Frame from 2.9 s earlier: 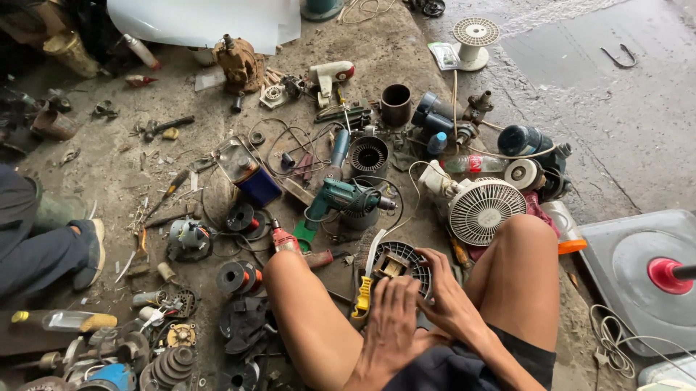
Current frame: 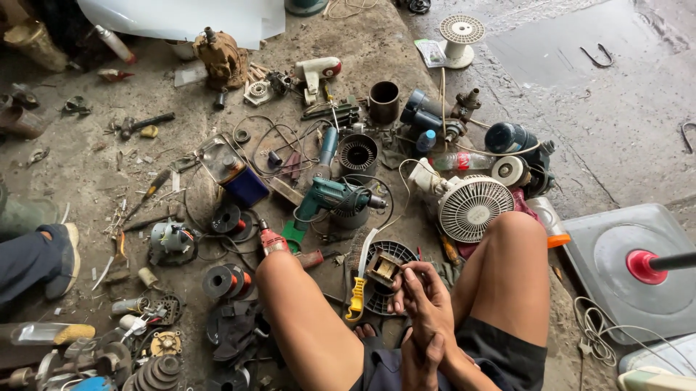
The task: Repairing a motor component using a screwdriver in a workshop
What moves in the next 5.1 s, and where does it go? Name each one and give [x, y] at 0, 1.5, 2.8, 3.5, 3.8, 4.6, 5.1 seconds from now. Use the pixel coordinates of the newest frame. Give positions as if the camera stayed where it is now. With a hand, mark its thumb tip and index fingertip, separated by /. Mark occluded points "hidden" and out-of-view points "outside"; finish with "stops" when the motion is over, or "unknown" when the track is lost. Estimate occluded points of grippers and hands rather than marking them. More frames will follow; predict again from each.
wire brush with yellow handle: [360, 274] [368, 270] [425, 259] [413, 267] [415, 267] [405, 252] [409, 253]
square metal motor core: [384, 268] [384, 268] [397, 265] [402, 269] [402, 264] [403, 246] [404, 253]
left hand: [440, 343]/[442, 331] [377, 283]/[354, 272] [417, 294]/[376, 250] [417, 288]/[384, 254] [418, 288]/[384, 255] [426, 263]/[389, 235] [422, 269]/[385, 245]
right hand: [411, 276]/[404, 267] [430, 283]/[427, 286] [427, 284]/[439, 297] [424, 293]/[440, 295] [424, 292]/[442, 297] [433, 282]/[447, 283] [442, 270]/[459, 284]

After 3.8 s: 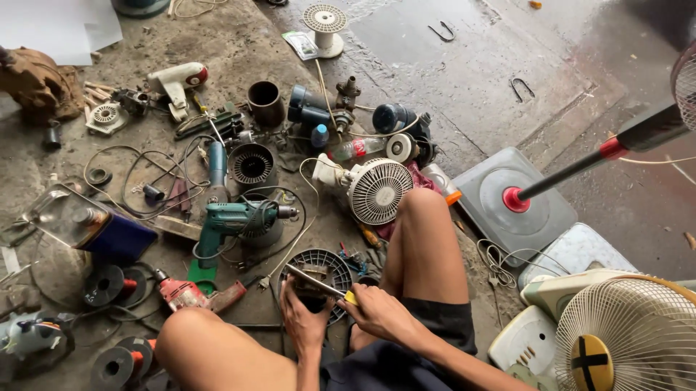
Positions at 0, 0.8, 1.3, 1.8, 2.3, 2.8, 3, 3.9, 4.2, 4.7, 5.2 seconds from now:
wire brush with yellow handle: [329, 289] [315, 278] [320, 277] [353, 241] [292, 288] [268, 272] [279, 281] [270, 287] [267, 275] [300, 283] [276, 268]
square metal motor core: [312, 282] [310, 262] [311, 268] [309, 267] [303, 278] [301, 271] [309, 271] [305, 280] [304, 284] [318, 285] [304, 286]
left hand: [333, 299]/[290, 278] [334, 271]/[288, 255] [331, 278]/[287, 268] [345, 287]/[274, 272] [322, 276]/[284, 273] [326, 273]/[289, 272] [332, 270]/[290, 273] [323, 274]/[285, 277] [317, 282]/[289, 281] [324, 290]/[296, 287] [319, 292]/[297, 285]
right hand: [343, 305]/[360, 301] [348, 293]/[361, 287] [355, 278]/[373, 285] [383, 245]/[382, 255] [327, 288]/[345, 289] [298, 267]/[316, 265] [316, 275]/[332, 274] [309, 284]/[326, 277] [310, 282]/[322, 271] [323, 293]/[338, 289] [312, 287]/[324, 282]

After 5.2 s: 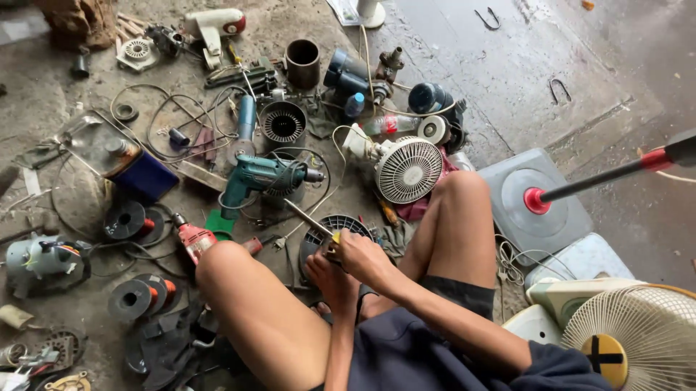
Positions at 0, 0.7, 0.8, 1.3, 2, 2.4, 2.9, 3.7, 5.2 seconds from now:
wire brush with yellow handle: [320, 227] [327, 239] [311, 231] [349, 255] [343, 252] [346, 256] [350, 250] [351, 246] [337, 224]
left hand: [345, 258]/[326, 248] [342, 268]/[320, 254] [337, 268]/[320, 256] [357, 262]/[321, 254] [350, 260]/[316, 257] [347, 263]/[317, 255] [361, 259]/[320, 247] [356, 259]/[323, 249] [354, 257]/[330, 245]
right hand: [342, 252]/[352, 248] [345, 260]/[357, 259] [334, 254]/[346, 253] [368, 279]/[378, 272] [364, 274]/[369, 268] [360, 270]/[371, 267] [378, 263]/[385, 262] [371, 263]/[386, 258] [358, 247]/[368, 244]

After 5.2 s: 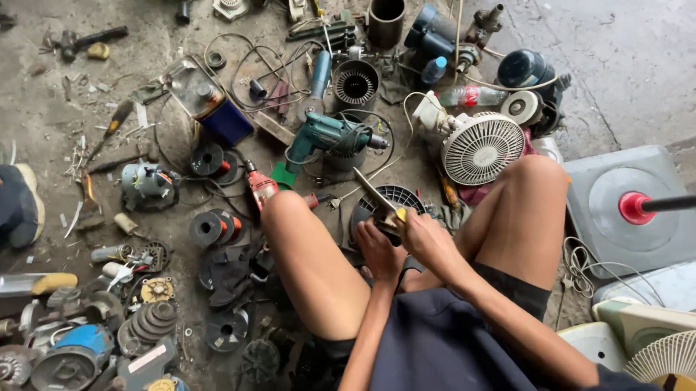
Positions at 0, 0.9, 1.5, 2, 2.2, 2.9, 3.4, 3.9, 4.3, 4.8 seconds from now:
wire brush with yellow handle: [386, 203] [408, 213] [380, 192] [402, 210] [374, 199] [369, 194] [398, 209] [373, 202] [377, 201] [391, 210]
left hand: [399, 239]/[376, 223] [416, 226]/[379, 217] [422, 227]/[381, 217] [417, 224]/[381, 216] stops
right hand: [401, 230]/[413, 229] [422, 230]/[440, 229] [394, 209]/[410, 209] [409, 223]/[428, 228] [384, 212]/[403, 215] [382, 204]/[402, 206] [407, 216]/[424, 214] [384, 216]/[400, 218] [389, 215]/[402, 216] [403, 229]/[416, 227]

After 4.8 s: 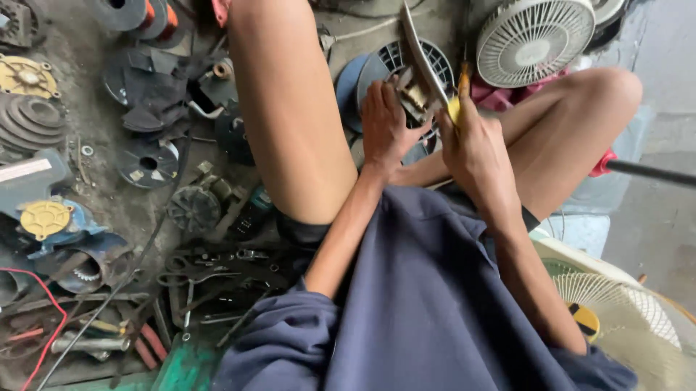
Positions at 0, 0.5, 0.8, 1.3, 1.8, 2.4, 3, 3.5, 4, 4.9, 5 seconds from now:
wire brush with yellow handle: [435, 84] [432, 72] [433, 93] [420, 41] [415, 48] [429, 54] [436, 76] [415, 58] [463, 93] [500, 84] [501, 81]
square metal motor core: [414, 96] [418, 93] [418, 92] [404, 91] [407, 93] [412, 92] [418, 105] [404, 100] [409, 91] [414, 66] [416, 62]
left hand: [433, 114]/[398, 78] [424, 110]/[399, 82] [429, 113]/[398, 74] [425, 118]/[396, 77] [425, 111]/[394, 86] [430, 112]/[396, 85] [429, 121]/[399, 96] [424, 118]/[394, 84] [414, 118]/[394, 60] [425, 71]/[389, 53] [419, 72]/[387, 49]
right hand: [438, 118]/[452, 124] [430, 104]/[445, 111] [435, 116]/[447, 126] [422, 73]/[437, 84] [425, 87]/[441, 93] [429, 81]/[444, 93] [437, 104]/[452, 115] [420, 84]/[435, 96] [463, 126]/[464, 142] [494, 113]/[485, 132] [495, 115]/[485, 134]

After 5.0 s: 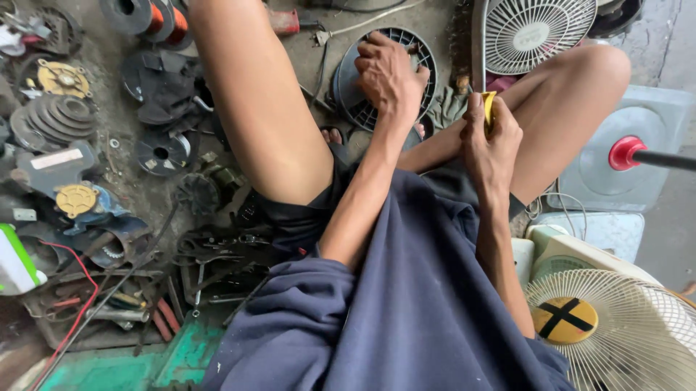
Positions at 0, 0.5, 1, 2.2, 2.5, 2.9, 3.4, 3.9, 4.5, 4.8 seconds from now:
wire brush with yellow handle: [478, 67] [484, 79] [411, 42] [411, 40] [403, 57] [406, 49] [431, 47] [439, 61] [428, 75] [434, 70]
square metal motor core: [409, 60] [395, 80] [392, 87] [400, 87] [389, 89] [396, 92] [398, 88] [398, 95] stops
left hand: [414, 69]/[379, 50] [401, 99]/[379, 56] [411, 98]/[377, 66] [410, 104]/[375, 77] [410, 98]/[371, 74] [409, 102]/[375, 75] [404, 107]/[376, 74] [403, 114]/[379, 80] [409, 107]/[377, 78] [411, 109]/[379, 78]
right hand: [476, 99]/[471, 119] [483, 109]/[481, 132] [417, 68]/[431, 86] [419, 70]/[439, 84] [416, 82]/[435, 91] [419, 72]/[436, 81] [441, 76]/[465, 91] [444, 88]/[464, 104] [443, 99]/[463, 115] [449, 99]/[462, 116]

